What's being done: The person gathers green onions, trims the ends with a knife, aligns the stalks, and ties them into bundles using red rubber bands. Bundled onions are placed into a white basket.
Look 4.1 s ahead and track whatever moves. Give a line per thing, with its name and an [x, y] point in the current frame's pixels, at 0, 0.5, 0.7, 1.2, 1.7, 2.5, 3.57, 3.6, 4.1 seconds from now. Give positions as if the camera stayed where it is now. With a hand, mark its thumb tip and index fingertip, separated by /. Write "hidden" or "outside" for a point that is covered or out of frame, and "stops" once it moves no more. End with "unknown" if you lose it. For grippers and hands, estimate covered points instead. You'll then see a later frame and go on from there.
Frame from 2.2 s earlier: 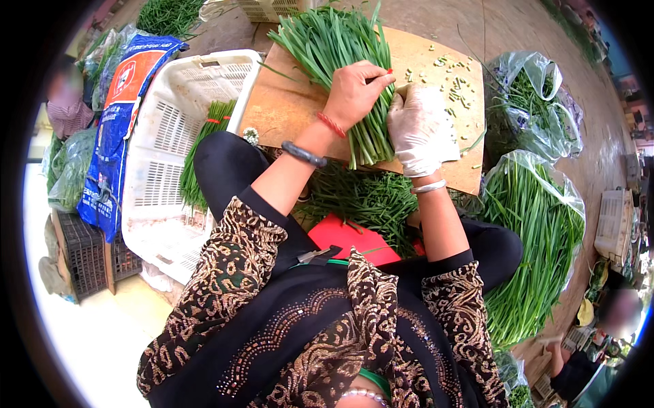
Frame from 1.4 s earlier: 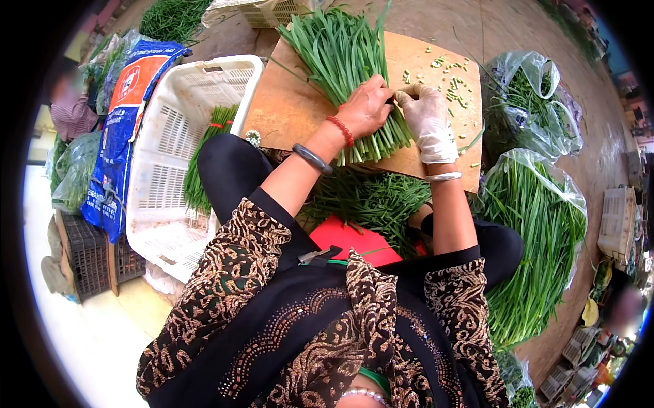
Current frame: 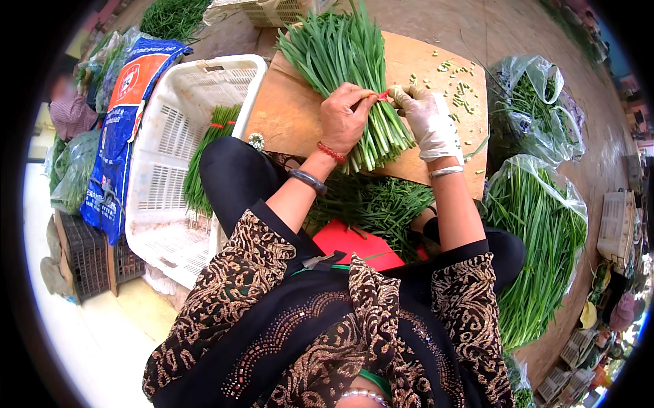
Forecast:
bundle of green onions: [353, 87] [350, 85] [348, 85] [352, 83] [347, 85] [353, 89] [353, 86] [352, 85] [328, 90]
red tie band: [382, 97] [378, 92] [382, 90] [391, 92] [373, 100] [359, 105] [365, 102] [365, 100] [360, 31]
left hand: [374, 97]/[373, 93] [372, 97]/[371, 94] [369, 96]/[369, 93] [385, 90]/[389, 89] [359, 92]/[366, 97] [381, 93]/[385, 94] [365, 81]/[376, 82] [364, 80]/[375, 81] [341, 48]/[343, 40]
right hand: [393, 90]/[390, 94] [380, 96]/[379, 93] [379, 92]/[383, 96] [384, 90]/[382, 94] [382, 97]/[382, 100] [382, 112]/[378, 108] [383, 91]/[389, 87] [381, 90]/[389, 88] [367, 19]/[368, 16]

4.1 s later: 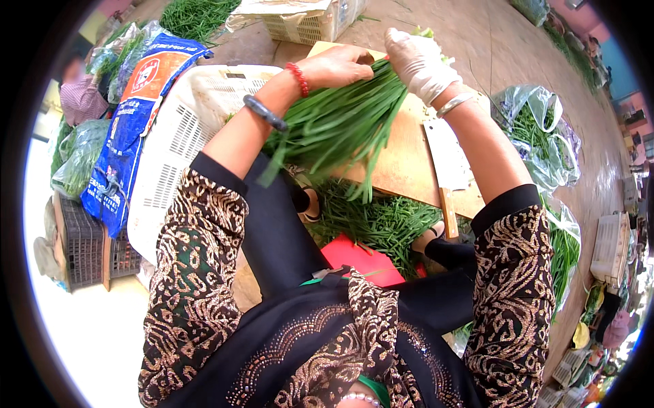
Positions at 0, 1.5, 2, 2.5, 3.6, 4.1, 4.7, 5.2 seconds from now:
bundle of green onions: [353, 110] [378, 130] [373, 132] [374, 139] [389, 134] [309, 178] [467, 107] [348, 121]
red tie band: [387, 58] [385, 84] [380, 86] [379, 92] [380, 99] [348, 139] [439, 12] [342, 127]
left hand: [370, 72]/[371, 64] [388, 66]/[386, 42] [380, 66]/[384, 47] [381, 70]/[390, 58] [275, 87]/[303, 85] [328, 136]/[410, 158] [381, 136]/[408, 112] [302, 106]/[362, 107]
right hand: [394, 47]/[395, 44] [413, 70]/[405, 77] [411, 91]/[409, 57] [407, 83]/[402, 73] [407, 75]/[414, 92] [375, 209]/[375, 185] outside [391, 156]/[395, 151]

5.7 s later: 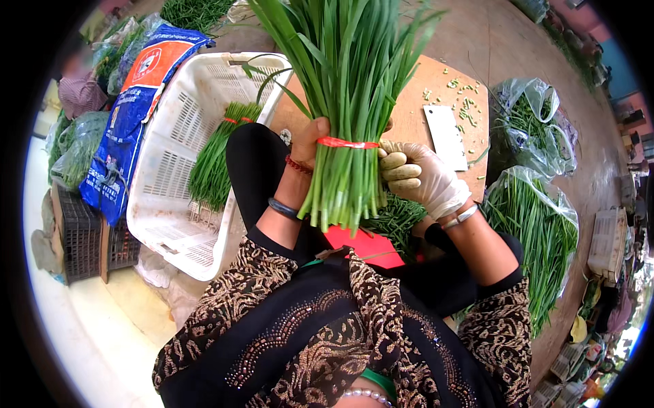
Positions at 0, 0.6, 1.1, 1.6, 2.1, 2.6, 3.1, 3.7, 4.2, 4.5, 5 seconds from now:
bundle of green onions: [345, 107] [332, 99] [343, 91] [361, 101] [369, 98] [348, 95] [354, 108] [351, 110] [353, 113] [354, 113] [397, 89]
cleaver with wooden handle: [446, 145] [446, 145] [446, 145] [446, 145] [454, 143] [506, 140] [513, 135] [495, 120] [474, 100] [479, 101] [520, 176]
red tie band: [347, 144] [337, 122] [356, 116] [378, 114] hidden hidden hidden hidden hidden hidden hidden
left hand: [320, 116]/[376, 102] [304, 97]/[352, 93] [357, 99]/[357, 91] [333, 143]/[343, 100] [386, 121]/[422, 107] [394, 117]/[396, 83] [401, 138]/[419, 99] [406, 128]/[405, 108] [405, 132]/[407, 111] [407, 130]/[410, 109] [442, 100]/[451, 57]
right hand: [385, 143]/[383, 148] [411, 140]/[405, 122] [345, 150]/[351, 122] [418, 119]/[410, 121] [435, 174]/[456, 158] [478, 155]/[488, 143] [469, 159]/[474, 151] [449, 157]/[456, 148] [445, 152]/[448, 148] [448, 138]/[450, 133] [443, 149]/[461, 129]

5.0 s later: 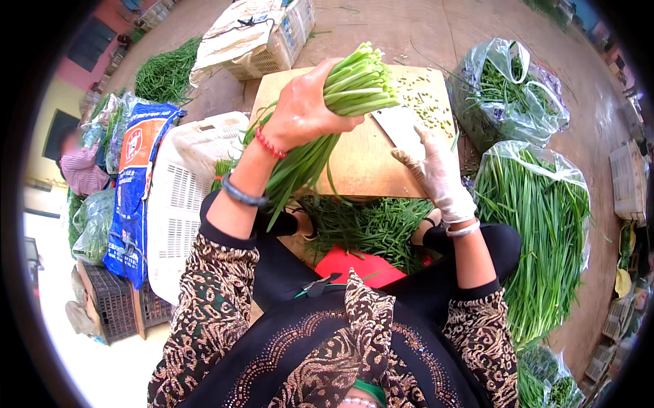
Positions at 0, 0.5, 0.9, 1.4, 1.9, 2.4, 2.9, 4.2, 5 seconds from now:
bundle of green onions: [317, 120] [349, 182] [364, 188] [358, 177] [366, 190] [351, 181] [336, 176] [324, 178] [132, 185]
red tie band: hidden hidden [364, 182] [355, 170] [367, 193] [343, 163] [329, 147] [295, 126] hidden
left hand: [356, 115]/[352, 66] [384, 177]/[368, 118] [370, 195]/[355, 104] [377, 184]/[366, 131] [389, 193]/[355, 141] [362, 173]/[355, 135] [315, 162]/[322, 118] [286, 141]/[321, 123] [91, 169]/[93, 155]
right hand: [393, 158]/[411, 129] [354, 150]/[382, 89] [390, 119]/[380, 62] [386, 132]/[404, 70] [350, 146]/[384, 93] [347, 148]/[365, 89] [329, 192]/[337, 143] [313, 170]/[309, 165] [347, 212]/[346, 217]

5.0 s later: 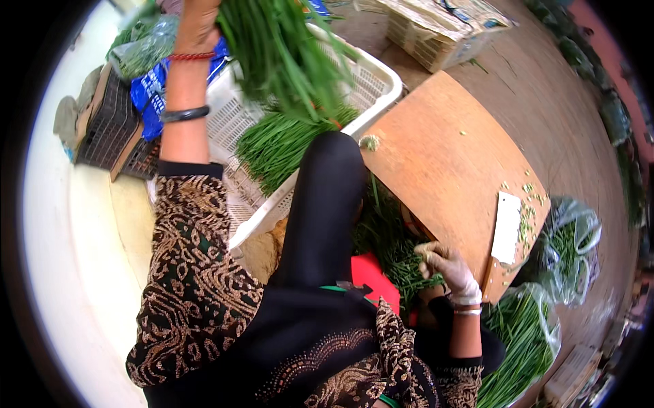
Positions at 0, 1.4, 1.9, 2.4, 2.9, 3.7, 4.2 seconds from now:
bundle of green onions: [271, 41] [279, 116] stops
left hand: outside [300, 102]/[289, 97] [295, 104]/[286, 94] [240, 138]/[244, 133] [198, 162]/[202, 158] [250, 136]/[249, 135] [250, 143]/[254, 143]
right hand: [426, 253]/[419, 253] [409, 259]/[405, 259] [379, 237]/[377, 233] [388, 196]/[379, 189] [428, 209]/[420, 202] [422, 223]/[412, 221] [404, 246]/[393, 246]

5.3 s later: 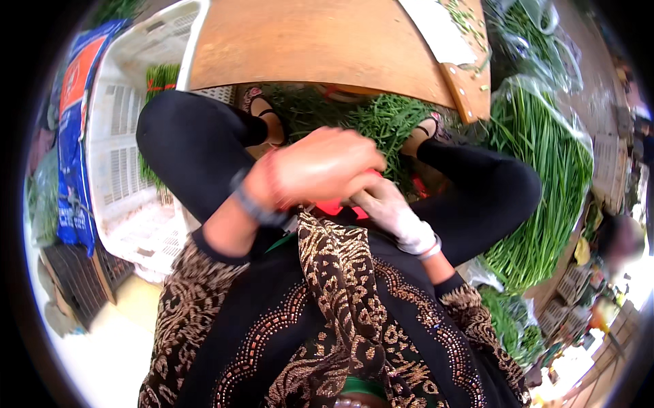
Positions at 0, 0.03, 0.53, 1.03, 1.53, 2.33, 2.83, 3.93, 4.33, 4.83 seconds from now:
cleaver with wooden handle: [441, 41] [441, 41] [441, 41] [441, 41] [441, 41] [441, 41] [441, 41] [439, 35] [438, 38] [457, 48]
red tie band: hidden hidden hidden hidden hidden [452, 269] [499, 352] outside outside outside
left hand: [362, 164]/[367, 154] [384, 160]/[383, 153] [353, 148]/[369, 128] [342, 126]/[348, 114] [358, 160]/[360, 154] [388, 172]/[390, 166] [525, 299]/[522, 287] outside outside/[222, 1] [238, 3]/[235, 7]
right hand: [341, 188]/[335, 179] [359, 194]/[350, 184] [430, 284]/[421, 282] [412, 242]/[411, 242] [417, 229]/[415, 228] [455, 266]/[451, 261] [523, 346]/[523, 337] [450, 93]/[473, 76] [454, 90]/[472, 85] [476, 94]/[490, 87]

